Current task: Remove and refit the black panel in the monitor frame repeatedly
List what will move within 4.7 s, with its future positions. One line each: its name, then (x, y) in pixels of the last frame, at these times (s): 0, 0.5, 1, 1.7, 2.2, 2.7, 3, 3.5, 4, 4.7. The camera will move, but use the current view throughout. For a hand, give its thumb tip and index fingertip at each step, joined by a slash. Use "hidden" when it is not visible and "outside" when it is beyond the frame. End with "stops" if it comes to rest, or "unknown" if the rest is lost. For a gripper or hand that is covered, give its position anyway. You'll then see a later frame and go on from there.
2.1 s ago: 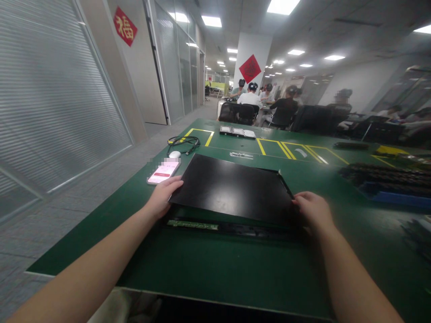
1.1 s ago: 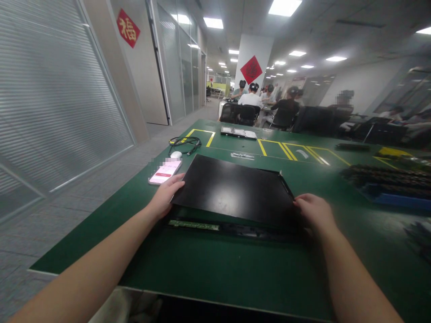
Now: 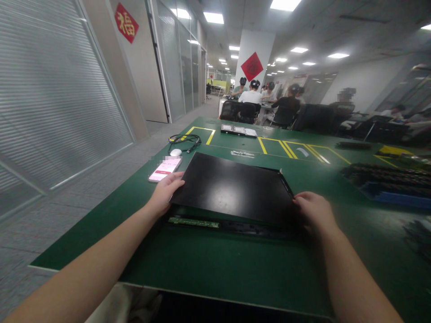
left hand: (187, 182)/(187, 175) (188, 183)/(187, 175) (187, 182)/(186, 175) (188, 182)/(187, 175) (189, 180)/(187, 173) (188, 183)/(185, 176) (189, 191)/(187, 184) (189, 193)/(188, 188) (193, 202)/(193, 183) (187, 215)/(200, 200)

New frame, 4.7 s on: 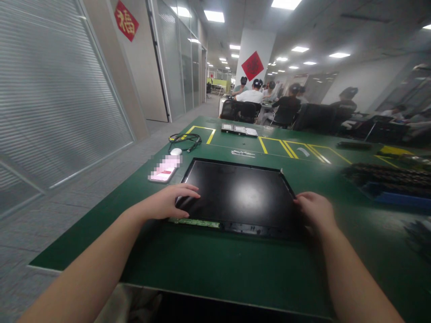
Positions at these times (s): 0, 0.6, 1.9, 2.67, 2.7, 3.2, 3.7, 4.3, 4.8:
left hand: (187, 214)/(201, 199) (189, 213)/(201, 203) (189, 194)/(193, 188) (189, 194)/(190, 185) (189, 194)/(191, 185) (185, 191)/(190, 186) (180, 187)/(188, 179) (182, 184)/(184, 174) (183, 183)/(183, 174)

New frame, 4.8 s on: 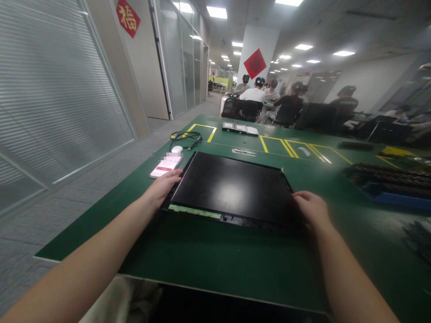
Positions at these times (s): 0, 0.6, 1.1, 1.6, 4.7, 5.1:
flat black panel: (236, 185) (236, 185) (237, 185) (236, 186) hidden (329, 185)
left hand: (184, 180)/(183, 171) (187, 178)/(185, 170) (189, 182)/(191, 176) (197, 187)/(193, 182) (194, 195)/(196, 188) (194, 195)/(196, 188)

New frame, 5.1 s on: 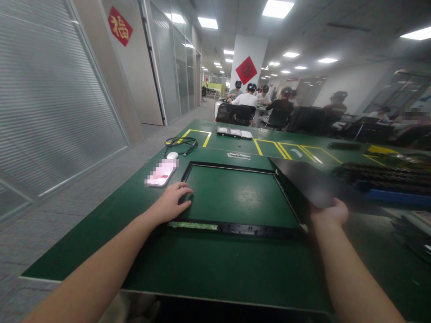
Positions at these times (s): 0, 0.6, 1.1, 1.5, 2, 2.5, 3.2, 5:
flat black panel: (321, 185) (318, 184) (318, 184) (318, 185) (318, 185) (316, 185) (317, 185) (275, 168)
left hand: (191, 202)/(193, 194) (192, 203)/(193, 195) (197, 204)/(196, 195) (197, 211)/(197, 189) (199, 215)/(198, 189) (200, 215)/(202, 191) (202, 224)/(205, 197) (192, 185)/(196, 183)
right hand: (328, 198)/(328, 191) (322, 199)/(326, 198) (320, 199)/(323, 197) (319, 200)/(324, 198) (318, 200)/(323, 198) (318, 201)/(324, 199) (317, 200)/(323, 199) (317, 191)/(320, 187)

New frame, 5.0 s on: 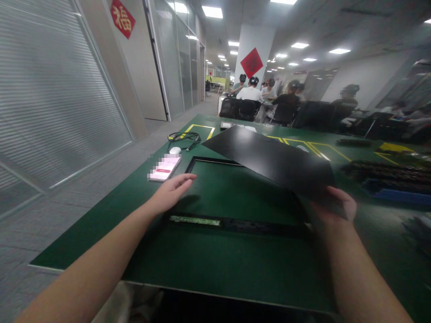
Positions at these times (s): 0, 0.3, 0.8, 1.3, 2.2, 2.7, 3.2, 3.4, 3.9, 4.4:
flat black panel: (279, 164) (252, 168) (230, 172) (228, 173) (231, 175) (232, 177) (234, 179) (234, 179) stops
left hand: (194, 180)/(198, 179) (166, 160)/(184, 164) (162, 170)/(174, 152) (168, 172)/(179, 159) (176, 182)/(180, 170) (179, 184)/(185, 171) (182, 185)/(187, 172) (183, 186)/(188, 172) (183, 188)/(190, 172) (187, 177)/(186, 176)
right hand: (324, 189)/(327, 184) (317, 191)/(320, 187) (291, 193)/(287, 189) (294, 195)/(292, 188) (295, 194)/(294, 191) (298, 194)/(296, 191) stops

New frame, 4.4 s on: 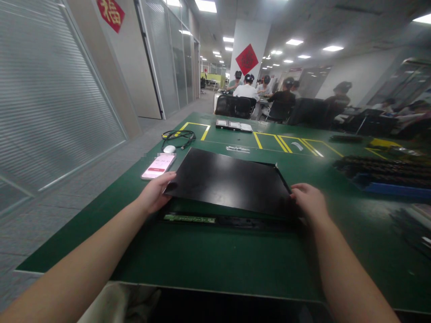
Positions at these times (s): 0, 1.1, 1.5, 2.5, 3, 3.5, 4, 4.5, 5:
left hand: (181, 176)/(180, 175) (183, 180)/(183, 171) (185, 181)/(183, 172) stops
right hand: (293, 191)/(291, 189) (292, 191)/(289, 190) (292, 191)/(289, 191) (292, 192)/(288, 192) (292, 192)/(288, 191) (292, 189)/(289, 190) (296, 182)/(292, 184) (289, 189)/(290, 182) (289, 190)/(289, 183)

